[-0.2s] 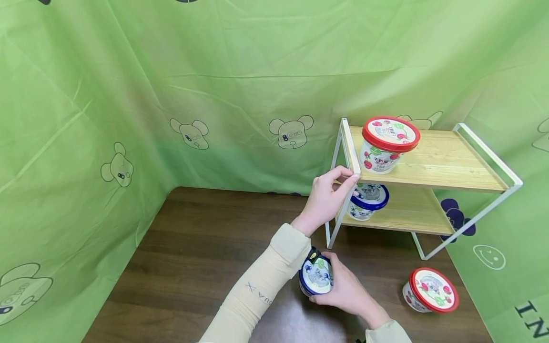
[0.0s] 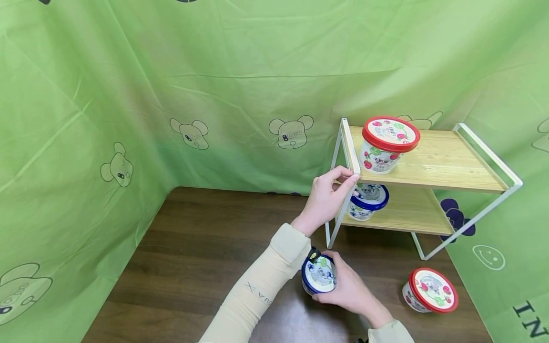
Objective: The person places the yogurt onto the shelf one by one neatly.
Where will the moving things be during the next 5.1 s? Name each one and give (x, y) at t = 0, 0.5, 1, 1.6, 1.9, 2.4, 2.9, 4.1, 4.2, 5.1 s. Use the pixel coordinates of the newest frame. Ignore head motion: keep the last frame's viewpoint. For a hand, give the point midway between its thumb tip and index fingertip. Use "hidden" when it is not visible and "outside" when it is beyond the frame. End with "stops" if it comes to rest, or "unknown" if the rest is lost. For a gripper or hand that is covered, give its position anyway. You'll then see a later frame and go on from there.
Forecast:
blue-lidded blueberry yogurt tub: (319, 274) (328, 267) (334, 260) (344, 253) (349, 251) (358, 248) (369, 245) (395, 236) (396, 235) (413, 224)
right hand: (323, 276) (332, 268) (339, 260) (350, 251) (355, 249) (367, 247) (378, 242) (408, 232) (409, 231) (428, 221)

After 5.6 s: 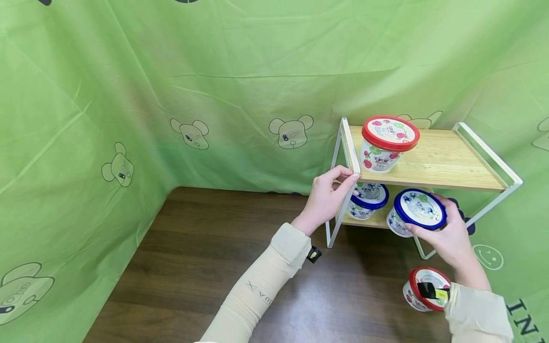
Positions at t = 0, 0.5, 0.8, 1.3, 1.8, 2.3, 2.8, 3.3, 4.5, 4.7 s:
right hand: (431, 210) (430, 199) (428, 197) (431, 195) (430, 192) (432, 193) (432, 194) (431, 191) (439, 193) (442, 194)

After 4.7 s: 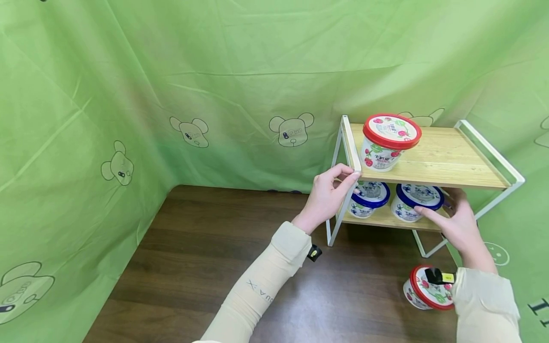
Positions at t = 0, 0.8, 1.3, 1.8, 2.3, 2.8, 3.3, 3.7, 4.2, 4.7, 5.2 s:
right hand: (443, 193) (457, 201) (461, 209) (468, 221) (471, 232) (453, 244) (445, 251) (444, 261) (439, 271) (437, 276) (437, 280)

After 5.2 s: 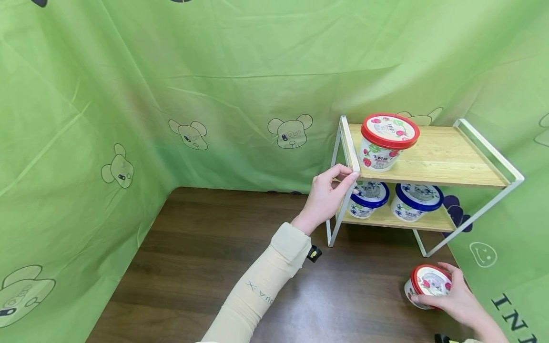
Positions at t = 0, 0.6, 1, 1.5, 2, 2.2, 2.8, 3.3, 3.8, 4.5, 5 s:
red-lidded strawberry yogurt tub: (431, 287) (430, 286) (430, 282) (431, 274) (431, 266) (433, 263) (438, 250) (446, 241) (450, 236) (461, 227) (468, 217)
right hand: (438, 280) (439, 282) (441, 278) (441, 272) (441, 264) (444, 259) (455, 247) (460, 237) (463, 231) (474, 220) (482, 213)

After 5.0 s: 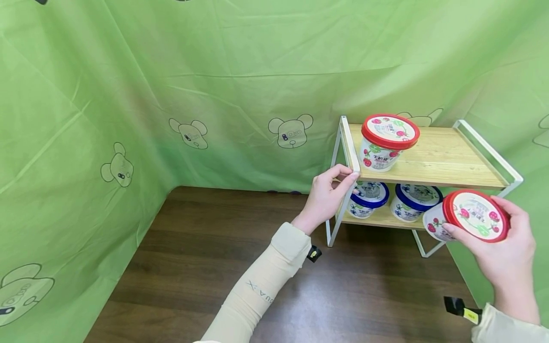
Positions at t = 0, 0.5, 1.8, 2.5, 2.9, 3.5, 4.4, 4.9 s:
red-lidded strawberry yogurt tub: (468, 217) (473, 210) (485, 184) (489, 160) (485, 145) (479, 129) (474, 139) (470, 143)
right hand: (481, 214) (486, 205) (498, 178) (508, 151) (501, 138) (500, 121) (493, 128) (487, 128)

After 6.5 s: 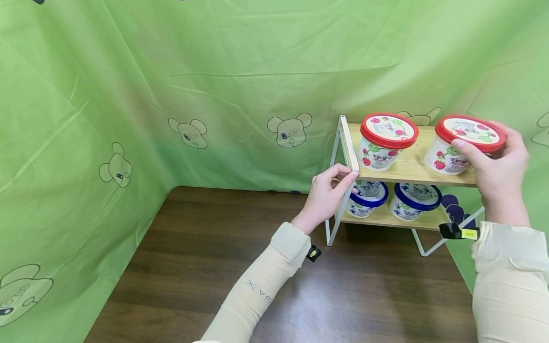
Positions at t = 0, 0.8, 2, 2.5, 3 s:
right hand: (482, 133) (494, 129) (517, 130) (494, 136) (471, 142)

